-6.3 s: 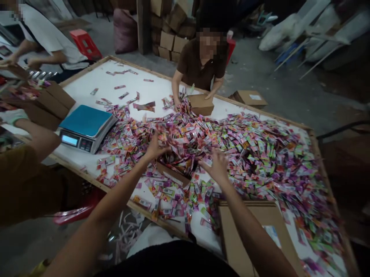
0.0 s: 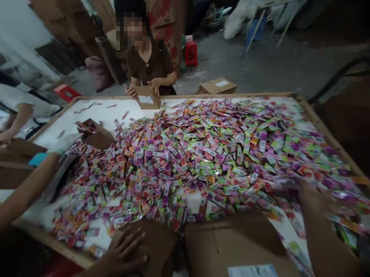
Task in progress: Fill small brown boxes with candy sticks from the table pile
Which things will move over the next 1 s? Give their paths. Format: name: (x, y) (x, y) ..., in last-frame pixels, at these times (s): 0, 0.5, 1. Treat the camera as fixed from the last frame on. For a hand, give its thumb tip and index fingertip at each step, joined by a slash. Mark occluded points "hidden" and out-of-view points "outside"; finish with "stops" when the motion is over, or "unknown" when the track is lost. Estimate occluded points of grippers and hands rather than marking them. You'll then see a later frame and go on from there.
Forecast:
small brown cardboard box: (146, 246) (123, 252) outside
left hand: (130, 263)/(146, 260) outside/(97, 245) outside

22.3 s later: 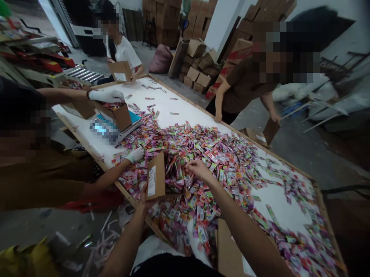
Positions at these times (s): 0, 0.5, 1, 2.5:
small brown cardboard box: hidden (162, 173) (159, 180) (174, 186)
flat brown box with white label: (240, 252) (240, 252) (240, 252) (309, 272)
right hand: (186, 165)/(187, 168) (173, 176)/(172, 175) (172, 184)/(172, 180) (331, 268)/outside

